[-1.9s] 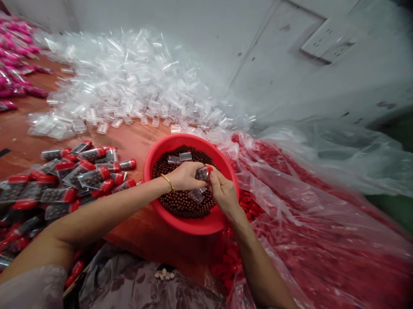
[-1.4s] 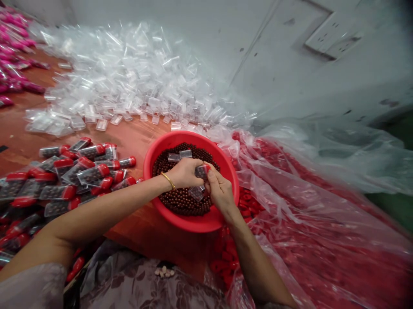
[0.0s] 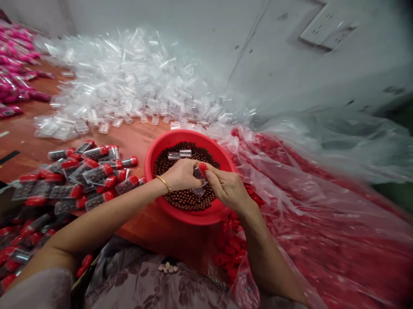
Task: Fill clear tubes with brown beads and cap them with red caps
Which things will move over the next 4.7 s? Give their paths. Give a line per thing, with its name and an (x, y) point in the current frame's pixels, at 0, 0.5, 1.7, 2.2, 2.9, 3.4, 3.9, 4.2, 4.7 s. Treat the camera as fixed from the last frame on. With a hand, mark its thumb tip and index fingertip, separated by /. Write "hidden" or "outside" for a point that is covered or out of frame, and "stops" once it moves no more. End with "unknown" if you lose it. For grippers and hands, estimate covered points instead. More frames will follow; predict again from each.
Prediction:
clear plastic tube: (197, 173) (190, 182) (187, 195) hidden hidden hidden hidden hidden hidden
red cap: (203, 168) (193, 178) (191, 193) hidden hidden hidden hidden hidden hidden
clear plastic tube: hidden hidden hidden (202, 179) (202, 179) (204, 175) (206, 172) (212, 169) (202, 169)
red cap: hidden hidden hidden hidden (266, 200) (249, 198) (246, 199) (229, 189) (210, 174)
left hand: (200, 182)/(203, 179) (192, 189)/(191, 185) (189, 200)/(184, 197) unknown
right hand: (207, 174)/(196, 163) (195, 177)/(189, 183) (192, 161)/(177, 151) (252, 186)/(243, 182) (256, 198)/(259, 197) (239, 195)/(240, 192) (238, 195)/(239, 193) (237, 194)/(240, 197) (216, 182)/(213, 173)

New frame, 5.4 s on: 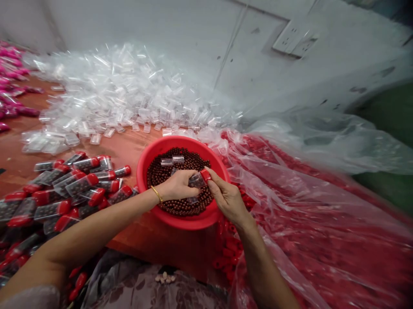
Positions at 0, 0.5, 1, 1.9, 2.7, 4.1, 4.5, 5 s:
clear plastic tube: (196, 180) (194, 187) (198, 197) hidden hidden hidden hidden hidden
red cap: (206, 176) (201, 185) (205, 197) hidden hidden hidden hidden hidden
clear plastic tube: (176, 171) (176, 171) (176, 171) (176, 171) hidden (195, 163) (202, 176) (200, 175)
red cap: hidden hidden hidden hidden (217, 190) (215, 184) (205, 171) (209, 168)
left hand: (198, 191)/(198, 187) (196, 194)/(193, 192) (195, 203)/(195, 201) unknown
right hand: (210, 184)/(204, 167) (205, 191)/(200, 178) (206, 164)/(190, 160) (247, 205)/(245, 204) (213, 188)/(209, 188) (222, 184)/(219, 183) (216, 174)/(215, 171) (214, 176)/(209, 164)

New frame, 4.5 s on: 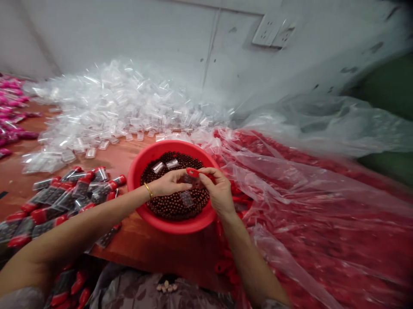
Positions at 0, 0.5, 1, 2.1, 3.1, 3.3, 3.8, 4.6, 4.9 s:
clear plastic tube: (190, 179) (188, 178) (187, 180) (188, 192) (116, 185) (114, 187) hidden hidden hidden
red cap: (192, 173) (196, 169) (196, 176) (195, 191) (124, 181) (124, 181) hidden hidden hidden
clear plastic tube: (187, 199) (187, 199) (187, 199) (187, 199) (187, 199) (187, 199) (182, 194) (191, 168) (186, 175)
red cap: hidden hidden hidden hidden hidden (237, 186) (213, 187) (216, 183) (213, 176)
left hand: (194, 188)/(199, 179) (193, 185)/(197, 181) (193, 186)/(192, 185) (197, 201)/(192, 197) (143, 188)/(139, 184) (181, 200)/(166, 204) (187, 195)/(176, 201) (197, 176)/(194, 170) (192, 185)/(191, 178)
right hand: (202, 174)/(203, 172) (201, 177)/(195, 165) (200, 182)/(194, 170) (199, 162)/(183, 159) (236, 195)/(234, 193) (234, 187)/(228, 182) (214, 179)/(206, 178) (219, 177)/(211, 174) (210, 177)/(205, 173)

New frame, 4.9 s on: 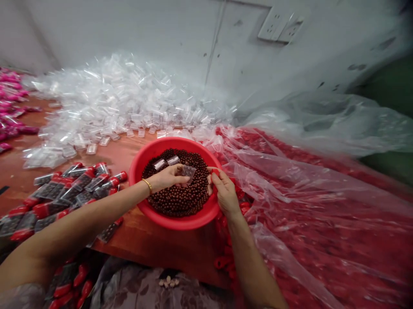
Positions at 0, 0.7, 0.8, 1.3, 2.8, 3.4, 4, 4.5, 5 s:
red cap: (215, 173) (193, 174) (193, 175) (193, 176) hidden hidden hidden hidden hidden
clear plastic tube: (159, 164) (159, 164) (159, 164) (159, 164) (159, 164) (165, 173) (192, 164) (195, 178) (193, 174)
red cap: hidden hidden hidden hidden hidden (214, 176) (219, 173) (212, 170) (211, 167)
left hand: (194, 182)/(193, 175) (193, 189)/(198, 180) (192, 189)/(197, 181) (188, 185)/(189, 183) unknown
right hand: (212, 174)/(207, 170) (196, 174)/(187, 169) (195, 174)/(187, 168) (198, 170)/(187, 168) (235, 192)/(234, 189) (210, 180)/(211, 178) (214, 178)/(214, 175) (214, 175)/(206, 167) (212, 171)/(204, 166)

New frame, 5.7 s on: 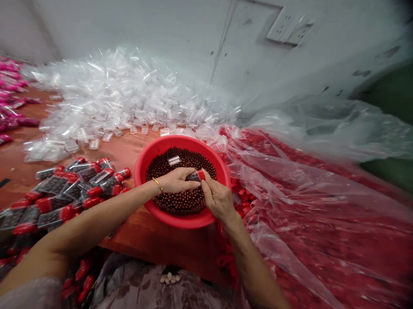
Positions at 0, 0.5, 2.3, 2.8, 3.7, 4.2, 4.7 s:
clear plastic tube: (194, 178) (205, 184) (104, 172) hidden hidden hidden hidden
red cap: (201, 175) (210, 185) (117, 170) hidden hidden hidden hidden
clear plastic tube: (174, 160) (174, 160) (174, 160) (181, 163) (198, 169) (196, 173) (193, 176)
red cap: hidden hidden hidden (260, 184) (235, 179) (204, 170) (202, 174)
left hand: (203, 185)/(198, 184) (207, 198)/(202, 190) (114, 175)/(113, 164) (174, 163)/(173, 165) (202, 176)/(201, 170) (203, 183)/(199, 178) (199, 188)/(198, 182)
right hand: (204, 183)/(199, 169) (217, 179)/(206, 178) (233, 189)/(232, 186) (249, 184)/(245, 183) (226, 180)/(223, 176) (208, 176)/(210, 173) (208, 182)/(207, 179)

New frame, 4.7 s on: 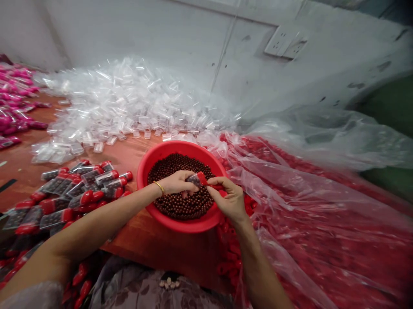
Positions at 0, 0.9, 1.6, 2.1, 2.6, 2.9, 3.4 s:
clear plastic tube: (194, 180) (195, 181) (191, 181) (192, 193) (178, 179) (89, 157) hidden
red cap: (202, 179) (205, 178) (196, 181) (197, 193) (184, 177) (97, 154) (105, 166)
pile of red-capped bead tubes: (76, 192) (76, 192) (76, 192) (76, 192) (76, 192) (76, 192) (98, 203)
left hand: (199, 192)/(198, 186) (202, 194)/(200, 187) (193, 193)/(196, 188) (194, 202)/(194, 200) (189, 183)/(182, 180) (105, 158)/(98, 161) (107, 173)/(112, 165)
right hand: (208, 187)/(207, 183) (212, 185)/(206, 177) (203, 190)/(195, 176) (199, 166)/(190, 157) (220, 193)/(204, 180) (113, 256)/(118, 217) (107, 231)/(113, 183)

